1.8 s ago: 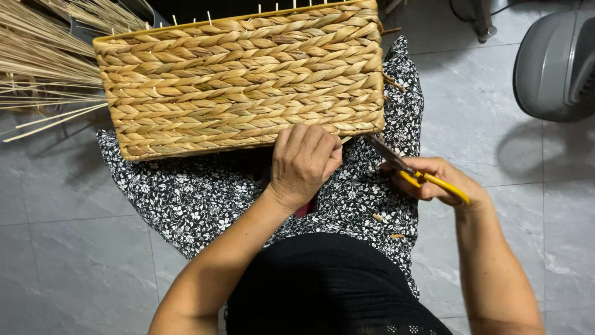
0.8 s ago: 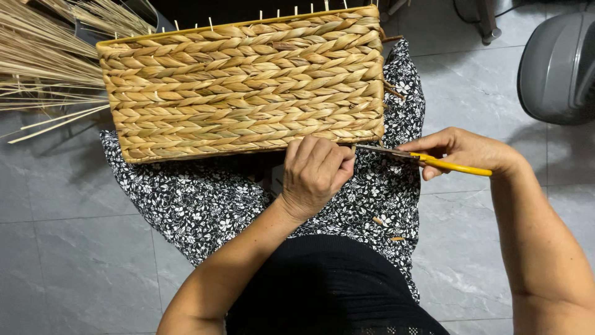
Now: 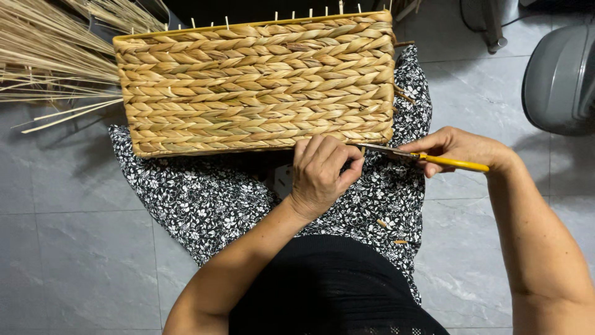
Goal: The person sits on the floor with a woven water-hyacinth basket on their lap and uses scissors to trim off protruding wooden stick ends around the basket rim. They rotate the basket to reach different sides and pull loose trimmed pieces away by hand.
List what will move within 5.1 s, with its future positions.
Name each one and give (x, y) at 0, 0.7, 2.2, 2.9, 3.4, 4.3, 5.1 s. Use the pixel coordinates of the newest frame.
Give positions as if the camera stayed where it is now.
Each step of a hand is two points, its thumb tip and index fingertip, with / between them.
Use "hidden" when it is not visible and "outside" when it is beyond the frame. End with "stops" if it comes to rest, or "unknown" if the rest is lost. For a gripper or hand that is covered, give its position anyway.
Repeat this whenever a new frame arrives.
woven water-hyacinth basket: (257, 86) (244, 95) (272, 133) (308, 170) (219, 155) (150, 163) (261, 110)
yellow-handled scissors: (420, 156) (413, 157) (476, 177) (528, 190) (389, 171) (336, 141) (404, 127)
short brown straw end: (403, 93) (397, 109) hidden outside (42, 284) outside (155, 250)
left hand: (358, 156)/(354, 159) (349, 171)/(346, 172) (382, 50)/(350, 55) (96, 112)/(117, 77) (100, 116)/(129, 94) (71, 172)/(96, 144) (105, 138)/(126, 108)
right hand: (424, 177)/(397, 152) (420, 177)/(391, 154) (485, 171)/(465, 156) (520, 209)/(512, 146) (370, 189)/(374, 138) (319, 164)/(317, 131) (391, 123)/(400, 95)

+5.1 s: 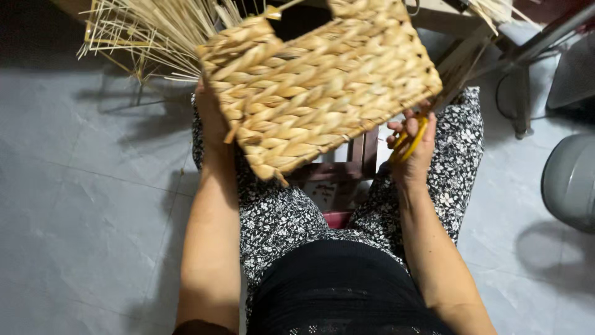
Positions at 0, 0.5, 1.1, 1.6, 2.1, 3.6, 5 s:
woven water-hyacinth basket: (318, 84) (374, 106) (387, 136) (390, 121) (390, 120) (376, 135) (369, 147)
yellow-handled scissors: (420, 126) (441, 173) (532, 194) (395, 207) (384, 206) (344, 197) (381, 176)
short brown straw end: (232, 133) (273, 159) (269, 193) stops
left hand: (209, 69)/(226, 58) (245, 52)/(254, 66) (254, 104)/(249, 88) (306, 223)/(297, 216) (301, 231)/(299, 224) (279, 200)/(268, 197) (257, 161)/(255, 152)
right hand: (411, 118)/(422, 103) (444, 146)/(437, 126) (500, 202)/(526, 170) (398, 225)/(373, 194) (390, 225)/(361, 195) (350, 214)/(320, 180) (386, 192)/(363, 153)

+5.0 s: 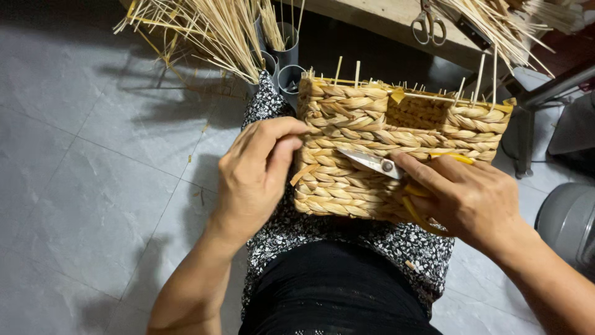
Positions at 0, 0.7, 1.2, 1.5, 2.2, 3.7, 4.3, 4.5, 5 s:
woven water-hyacinth basket: (400, 147) (402, 143) (398, 148) (399, 151) (396, 151) (387, 158) (387, 158) (386, 159) (382, 167)
yellow-handled scissors: (409, 177) (393, 180) (417, 194) (418, 209) (371, 212) (417, 163) (410, 155) (389, 147) (411, 157)
short brown straw end: (302, 174) (311, 171) (268, 173) hidden hidden hidden hidden hidden hidden
left hand: (297, 136)/(298, 126) (313, 172)/(308, 170) (259, 176)/(259, 162) (309, 204)/(310, 186) (290, 193)/(286, 187) (331, 132)/(318, 132) (317, 122)/(317, 111) (301, 117)/(301, 110) (254, 107)/(251, 106)
right hand: (410, 194)/(396, 150) (390, 200)/(377, 156) (417, 213)/(410, 168) (420, 228)/(410, 181) (368, 228)/(357, 183) (412, 186)/(412, 134) (405, 180)/(407, 127) (386, 168)/(383, 116) (399, 177)/(413, 135)

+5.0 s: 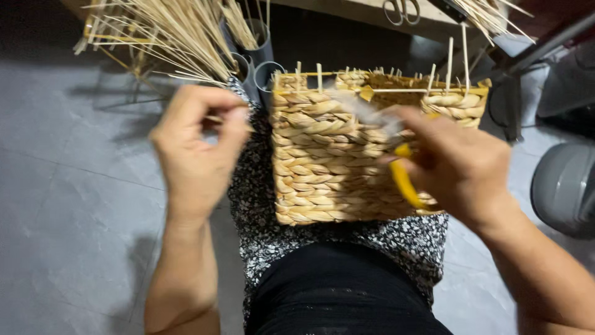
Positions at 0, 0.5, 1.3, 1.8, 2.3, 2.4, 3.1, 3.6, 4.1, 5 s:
woven water-hyacinth basket: (374, 149) (356, 159) (363, 152) (360, 152) (360, 167) (365, 171) (363, 171) (354, 168) (349, 167) (348, 168)
yellow-handled scissors: (400, 135) (471, 194) (395, 215) (419, 215) (447, 235) (460, 239) (416, 193) (392, 182) (397, 179) (404, 188)
left hand: (240, 108)/(237, 108) (297, 198)/(304, 188) (329, 194)/(328, 187) (296, 175)/(292, 170) (281, 199)/(253, 169) (287, 208)/(260, 181) (323, 210)/(312, 187) (317, 207)/(317, 192) (317, 206)/(317, 192) (296, 202)/(289, 176)
right hand: (391, 156)/(398, 113) (443, 196)/(480, 167) (388, 233)/(385, 191) (399, 221)/(416, 185) (427, 240)/(452, 199) (436, 241)/(463, 204) (427, 225)/(416, 163) (408, 216)/(396, 157) (424, 206)/(403, 160) (396, 202)/(397, 160)

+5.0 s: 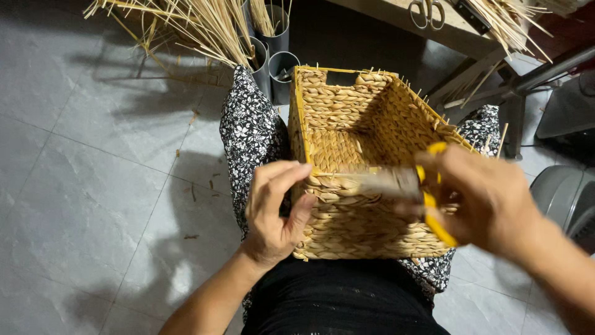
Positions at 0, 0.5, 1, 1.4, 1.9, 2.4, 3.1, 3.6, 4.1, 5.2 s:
woven water-hyacinth basket: (376, 163) (384, 160) (381, 168) (382, 175) (381, 175) (383, 174) (377, 176) (385, 178) (386, 178) (381, 180)
yellow-handled scissors: (420, 188) (353, 245) (336, 232) (337, 225) (335, 225) (349, 247) (495, 253) (490, 247) (497, 243) (536, 234)
left hand: (315, 192)/(311, 166) (329, 189)/(314, 177) (321, 184)/(306, 178) (318, 184)/(304, 179) (317, 177)/(304, 177) (348, 183)/(344, 170) (340, 174)/(324, 173) (447, 185)/(434, 172) (446, 195)/(428, 192) (453, 163)/(443, 137)
right hand: (411, 201)/(416, 160) (358, 244)/(357, 220) (345, 234)/(349, 218) (342, 229)/(347, 210) (344, 228)/(345, 207) (351, 259)/(354, 227) (460, 256)/(494, 226) (474, 260)/(492, 226) (492, 258)/(510, 222) (509, 265)/(538, 215)

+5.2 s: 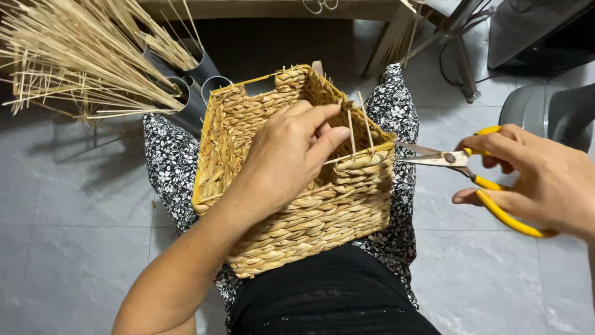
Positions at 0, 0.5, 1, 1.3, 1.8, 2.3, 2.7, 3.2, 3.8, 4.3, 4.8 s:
yellow-handled scissors: (470, 167) (428, 151) (425, 155) (428, 159) (408, 207) (375, 204) (371, 193) (402, 204) stops
left hand: (344, 133)/(333, 111) (379, 129)/(374, 128) (381, 133)/(373, 129) (363, 106)/(359, 109) (355, 158)/(354, 150) (358, 159)/(348, 148) (356, 152)/(358, 127) (366, 166)/(353, 147) (362, 167)/(345, 169) (352, 138)/(342, 148) (350, 156)/(342, 156)
right hand: (455, 205)/(468, 148) (431, 185)/(427, 134) (427, 189)/(430, 144) (431, 187)/(430, 148) (394, 213)/(400, 187) (381, 208)/(376, 184) (377, 195)/(372, 175) (381, 205)/(395, 184) stops

